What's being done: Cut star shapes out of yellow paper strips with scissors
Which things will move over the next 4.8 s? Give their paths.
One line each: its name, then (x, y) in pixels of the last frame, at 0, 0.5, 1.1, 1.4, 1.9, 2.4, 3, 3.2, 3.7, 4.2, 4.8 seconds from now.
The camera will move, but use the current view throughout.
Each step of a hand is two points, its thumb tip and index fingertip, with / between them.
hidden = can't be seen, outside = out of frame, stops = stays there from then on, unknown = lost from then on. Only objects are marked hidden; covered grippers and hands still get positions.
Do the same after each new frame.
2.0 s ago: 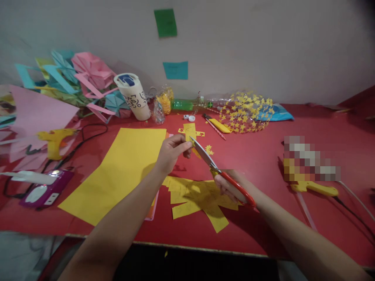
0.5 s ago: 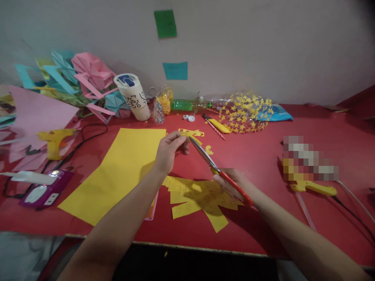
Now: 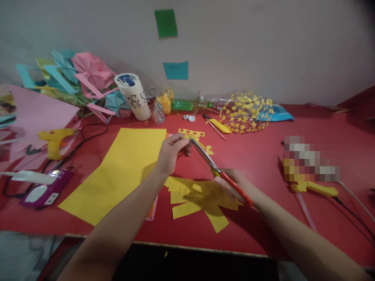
red-handled scissors: (216, 170) (217, 170) (217, 170) (216, 170) (216, 170) (215, 170) (216, 171) (216, 171) (227, 157) (241, 148) (243, 145)
yellow paper strip with star cutouts: (193, 138) (193, 140) (193, 139) (192, 139) (198, 135) (199, 138) (198, 138) (198, 138) (205, 150) (220, 156) (223, 154)
left hand: (189, 140)/(187, 146) (189, 140)/(188, 145) (189, 140)/(186, 146) (188, 139)/(186, 146) (189, 141)/(187, 146) (190, 144)/(187, 149) (190, 145)/(186, 148) (190, 144)/(186, 148) (198, 152)/(193, 154) (209, 155)/(204, 159) (204, 151)/(201, 149)
right hand: (207, 178)/(221, 185) (207, 177)/(223, 186) (207, 177)/(223, 185) (208, 177)/(224, 185) (208, 178)/(223, 186) (208, 181)/(223, 187) (208, 177)/(222, 187) (207, 178)/(223, 186) (214, 165)/(224, 174) (225, 158)/(238, 171) (227, 156)/(235, 162)

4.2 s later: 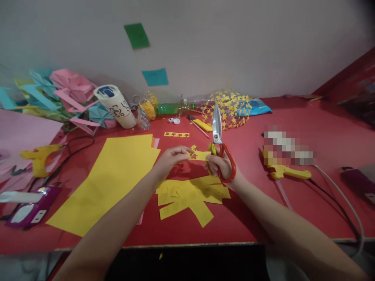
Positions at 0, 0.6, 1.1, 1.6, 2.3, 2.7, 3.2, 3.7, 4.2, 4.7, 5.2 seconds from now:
red-handled scissors: (218, 145) (220, 142) (212, 149) (202, 157) (197, 165) (198, 166) stops
yellow paper strip with star cutouts: (200, 155) (204, 153) (197, 161) (171, 152) (168, 158) stops
left hand: (190, 155)/(186, 159) (190, 151)/(188, 151) (201, 161)/(199, 167) (176, 143)/(172, 149) (172, 146)/(171, 147) stops
right hand: (204, 156)/(217, 167) (208, 154)/(215, 159) (196, 159)/(206, 165) (193, 168)/(207, 171) (192, 176)/(203, 181) (194, 179)/(202, 184) (193, 174)/(206, 183) stops

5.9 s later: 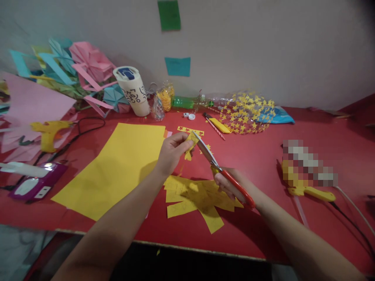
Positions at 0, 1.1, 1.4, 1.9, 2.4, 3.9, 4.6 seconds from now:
yellow paper strip with star cutouts: (190, 146) (182, 153) (182, 153) (193, 155) (192, 155) (189, 131) (182, 132)
left hand: (193, 142)/(191, 148) (189, 145)/(184, 151) (191, 145)/(186, 151) (195, 144)/(193, 152) (195, 145)/(193, 152) (196, 134)/(195, 148) (188, 137)/(184, 145)

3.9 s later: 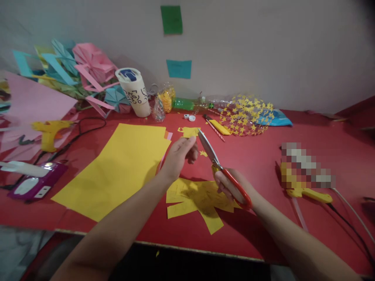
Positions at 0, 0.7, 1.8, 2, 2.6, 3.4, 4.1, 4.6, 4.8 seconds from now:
yellow paper strip with star cutouts: (190, 133) (183, 133) (182, 133) (182, 132) (182, 133) (177, 139) stops
left hand: (197, 135)/(196, 149) (189, 138)/(185, 146) (190, 139)/(188, 146) (189, 139)/(187, 145) (188, 139)/(186, 145) (191, 140)/(190, 150) (194, 140)/(194, 152) (192, 140)/(194, 151) (192, 142)/(190, 151)

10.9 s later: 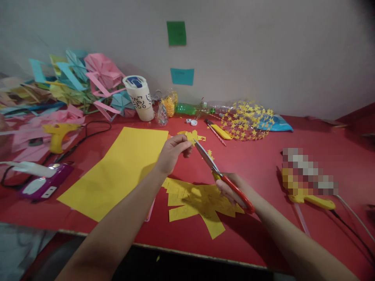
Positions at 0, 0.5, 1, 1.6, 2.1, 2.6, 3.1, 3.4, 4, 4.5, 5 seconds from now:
yellow paper strip with star cutouts: (192, 137) (193, 142) (196, 139) stops
left hand: (191, 143)/(188, 150) (191, 148)/(186, 153) (200, 148)/(197, 155) (191, 141)/(190, 148) (192, 142)/(191, 149) (191, 142)/(191, 149) (191, 142)/(190, 150) (191, 142)/(189, 149) (196, 146)/(191, 151) stops

